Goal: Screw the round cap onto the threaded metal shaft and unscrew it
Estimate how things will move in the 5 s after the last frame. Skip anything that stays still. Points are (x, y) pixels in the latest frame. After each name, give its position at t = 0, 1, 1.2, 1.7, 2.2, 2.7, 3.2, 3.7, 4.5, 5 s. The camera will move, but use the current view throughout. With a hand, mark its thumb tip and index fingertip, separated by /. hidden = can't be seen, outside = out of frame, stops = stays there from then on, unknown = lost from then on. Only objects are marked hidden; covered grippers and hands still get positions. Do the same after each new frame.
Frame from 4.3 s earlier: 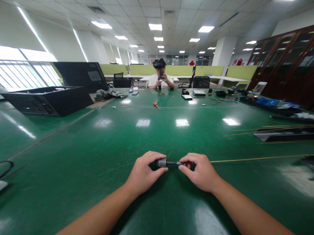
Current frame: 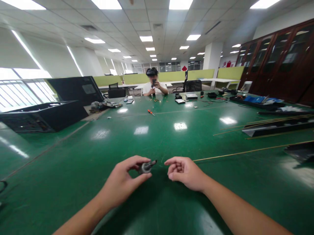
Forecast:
threaded metal shaft with round cap: (148, 166) (165, 173) (164, 173) (164, 172) (164, 171) (163, 171) (163, 169) stops
left hand: (149, 175)/(149, 164) (164, 178)/(165, 170) (163, 178)/(165, 170) (163, 176)/(165, 170) (163, 177)/(164, 168) (163, 176)/(163, 167) (162, 175)/(162, 166) (162, 174)/(162, 166) stops
right hand: (168, 178)/(165, 166) (169, 177)/(166, 174) (169, 177)/(166, 175) (167, 176)/(166, 176) (168, 173)/(166, 175) (168, 172)/(167, 173) (170, 172)/(167, 172) stops

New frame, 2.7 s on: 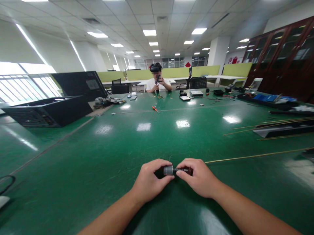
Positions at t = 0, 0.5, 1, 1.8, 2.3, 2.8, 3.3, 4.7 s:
threaded metal shaft with round cap: (172, 170) (172, 169) (171, 169) (171, 168) (170, 168) (170, 167) (170, 166) (169, 164)
left hand: (172, 176)/(172, 167) (171, 175)/(171, 166) (170, 174)/(171, 165) (170, 173)/(170, 164) (168, 173)/(169, 164) (169, 172)/(169, 163) (169, 172)/(169, 162) (167, 170)/(167, 161)
right hand: (178, 172)/(176, 173) (179, 172)/(177, 172) (179, 171)/(177, 170) (180, 171)/(177, 170) (180, 171)/(178, 170) (180, 170)/(179, 169) (180, 168)/(179, 168) (182, 166)/(181, 166)

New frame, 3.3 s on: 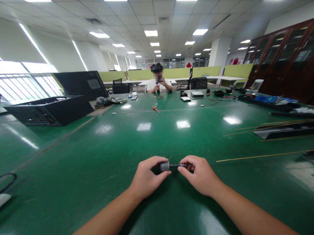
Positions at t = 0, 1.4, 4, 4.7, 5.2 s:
right hand: (180, 168)/(179, 168) (182, 166)/(181, 166) (175, 181)/(169, 182) (175, 182)/(169, 179) (175, 182)/(169, 179)

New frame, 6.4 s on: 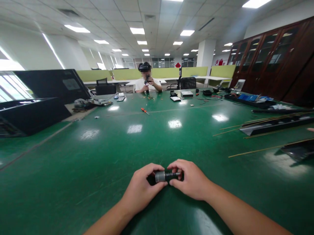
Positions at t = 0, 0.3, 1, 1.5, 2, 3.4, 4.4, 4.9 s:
right hand: (173, 183)/(168, 172) (173, 183)/(167, 176) (170, 183)/(166, 179) (170, 182)/(167, 181) (170, 182)/(168, 182) (171, 182)/(169, 182) (171, 179)/(170, 179) (171, 177)/(170, 176)

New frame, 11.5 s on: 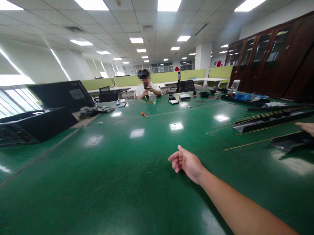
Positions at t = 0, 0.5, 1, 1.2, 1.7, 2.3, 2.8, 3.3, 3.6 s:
threaded metal shaft with round cap: hidden hidden (114, 187) (159, 166) (162, 172) stops
right hand: (178, 145)/(169, 161) (177, 146)/(168, 162) (172, 164)/(167, 161) (175, 170)/(167, 157) (169, 178)/(165, 168) (164, 174)/(163, 174) (165, 175)/(164, 175) stops

